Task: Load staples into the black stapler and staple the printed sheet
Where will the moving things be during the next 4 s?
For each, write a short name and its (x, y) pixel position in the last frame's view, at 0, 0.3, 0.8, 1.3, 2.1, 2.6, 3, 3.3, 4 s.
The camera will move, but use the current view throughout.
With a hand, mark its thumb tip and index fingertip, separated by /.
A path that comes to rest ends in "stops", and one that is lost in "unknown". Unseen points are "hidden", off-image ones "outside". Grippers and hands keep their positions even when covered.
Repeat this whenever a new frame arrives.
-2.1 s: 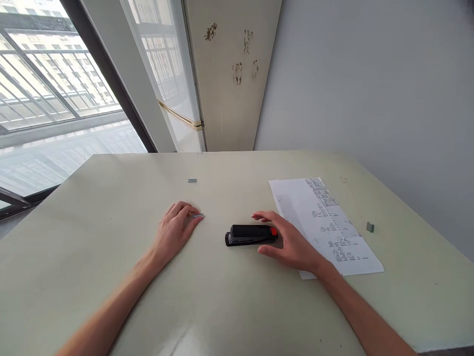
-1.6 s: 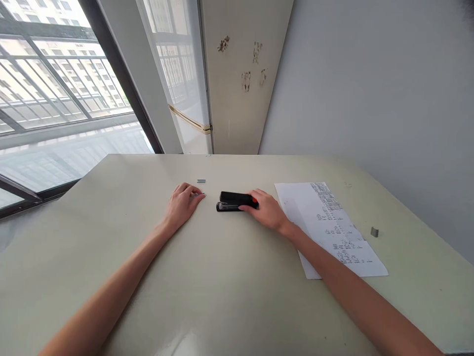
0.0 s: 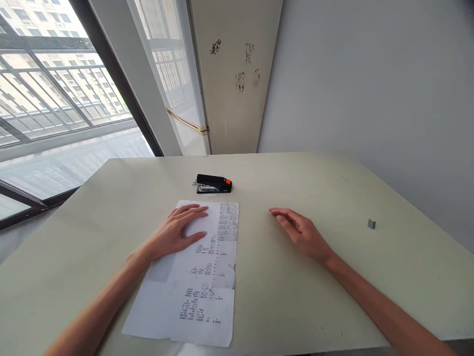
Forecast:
black stapler with red button: (214, 184) (214, 184) (214, 184) (214, 184) (266, 216) (274, 222) stops
printed sheet of paper: (193, 268) (184, 261) (186, 257) stops
left hand: (204, 235)/(209, 217) (186, 216)/(188, 207) (167, 201)/(165, 209) (196, 186)/(193, 178) (269, 220)/(263, 213) (261, 233)/(254, 223) (258, 230)/(252, 223) (259, 228)/(252, 221) (239, 226)/(237, 225)
right hand: (279, 218)/(271, 214) (276, 201)/(271, 208) (276, 201)/(272, 209) (276, 201)/(272, 210) (286, 190)/(280, 198) (286, 191)/(279, 200) (283, 193)/(277, 202) (285, 194)/(276, 202) (276, 207)/(273, 217)

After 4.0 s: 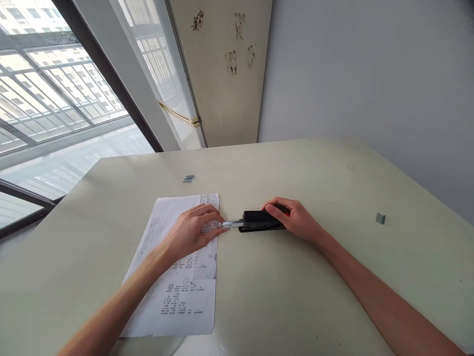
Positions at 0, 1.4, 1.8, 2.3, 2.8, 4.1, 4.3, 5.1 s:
black stapler with red button: (264, 221) (264, 220) (264, 219) (263, 219) (263, 220) (263, 219) (263, 219) (257, 240)
strip of staples: (187, 181) (198, 186) (201, 180) (224, 206) (231, 220) (229, 221) (230, 221) hidden
left hand: (226, 228)/(226, 226) (200, 188)/(197, 186) (199, 181)/(199, 182) (222, 210)/(224, 207) (228, 223)/(230, 219) (228, 225)/(229, 222) (229, 230)/(231, 221) (242, 250)/(236, 243)
right hand: (266, 206)/(265, 216) (265, 205)/(264, 216) (266, 203)/(264, 213) (265, 204)/(263, 213) (265, 204)/(263, 214) (265, 205)/(264, 216) (265, 205)/(264, 216) (259, 206)/(254, 222)

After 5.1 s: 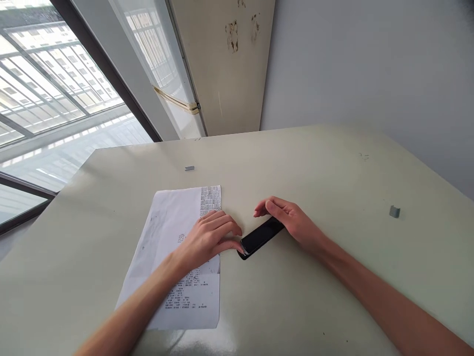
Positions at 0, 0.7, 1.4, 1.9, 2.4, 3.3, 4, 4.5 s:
black stapler with red button: (261, 236) (257, 238) (256, 233) (259, 233) (259, 234) (248, 238) stops
printed sheet of paper: (179, 253) (174, 256) (177, 272) (202, 277) (208, 283) (230, 284) stops
left hand: (246, 248)/(239, 239) (194, 188)/(192, 185) (203, 193)/(198, 205) (222, 197)/(215, 208) (210, 244)/(216, 233) (245, 294)/(252, 260) (242, 291)/(249, 258) (242, 289)/(249, 257)
right hand: (264, 201)/(258, 218) (254, 249)/(254, 235) (252, 243)/(253, 230) (252, 244)/(254, 231) (261, 221)/(258, 220) (232, 212)/(232, 210) (230, 217)/(232, 211) (232, 217)/(234, 211)

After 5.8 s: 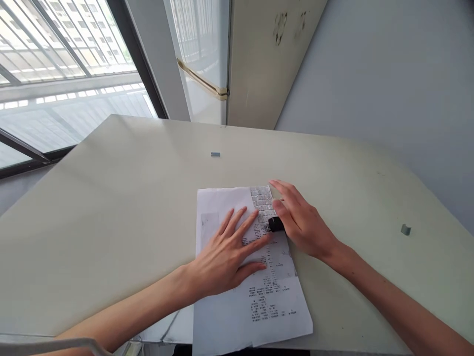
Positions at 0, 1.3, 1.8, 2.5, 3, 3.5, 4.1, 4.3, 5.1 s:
black stapler with red button: (279, 224) (365, 176) (335, 184) (282, 211) (283, 213) (282, 213) (282, 212) (284, 214) (297, 210)
printed sheet of paper: (245, 261) (332, 224) (355, 214) stops
left hand: (262, 264)/(275, 237) (319, 218)/(319, 193) (292, 181)/(292, 178) (252, 171)/(249, 174) (251, 172)/(250, 174) (221, 152)/(223, 160) (227, 153)/(229, 166) (234, 157)/(235, 170) (249, 179)/(259, 183)
right hand: (276, 201)/(269, 182) (367, 173)/(369, 195) (334, 190)/(351, 203) (282, 218)/(285, 213) (310, 197)/(299, 199) (309, 201)/(297, 202) (301, 208)/(295, 207) (288, 221)/(288, 215) (306, 199)/(295, 214)

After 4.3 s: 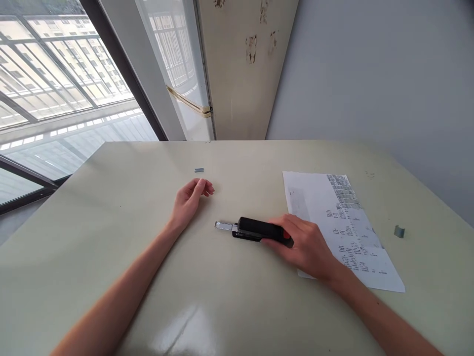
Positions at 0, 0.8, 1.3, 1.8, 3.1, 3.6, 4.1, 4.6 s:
black stapler with red button: (261, 231) (271, 228) (290, 195) (279, 196) (304, 189) (277, 211) (277, 199) (222, 177)
printed sheet of paper: (336, 228) (336, 228) (336, 228) (336, 228) (232, 241) (204, 264) (192, 263) (188, 269)
strip of staples: hidden (232, 224) hidden hidden (382, 239) stops
left hand: (206, 179)/(212, 190) (225, 198)/(235, 201) (318, 243)/(313, 265) (456, 280)/(434, 273) (201, 262)/(210, 245) (232, 235)/(230, 203) (222, 238)/(224, 210) (220, 238)/(225, 214)
right hand: (264, 239)/(268, 231) (276, 217)/(271, 231) (301, 196)/(295, 196) (291, 198)/(286, 198) (311, 190)/(308, 187) (284, 215)/(279, 207) (281, 203)/(279, 195) (221, 179)/(222, 171)

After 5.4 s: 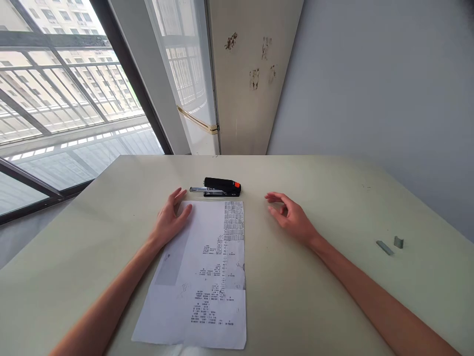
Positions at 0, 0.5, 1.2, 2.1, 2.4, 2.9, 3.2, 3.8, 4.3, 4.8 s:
black stapler with red button: (221, 187) (224, 187) (226, 190) (224, 192) (224, 193) (224, 194) (225, 193) (277, 224) (292, 242) (293, 252)
left hand: (191, 205)/(183, 189) (204, 211)/(194, 187) (204, 211)/(196, 186) (205, 212)/(207, 194) (205, 213)/(208, 195) (206, 215)/(209, 196) (205, 213)/(207, 193) (250, 227)/(248, 225) (257, 253)/(256, 248) (277, 263)/(267, 247)
right hand: (269, 208)/(266, 197) (239, 209)/(239, 185) (230, 194)/(230, 185) (227, 196)/(228, 189) (227, 197)/(228, 190) (228, 198)/(229, 190) (228, 197)/(230, 190) (287, 231)/(282, 220) (294, 250)/(291, 241) (286, 258)/(283, 249)

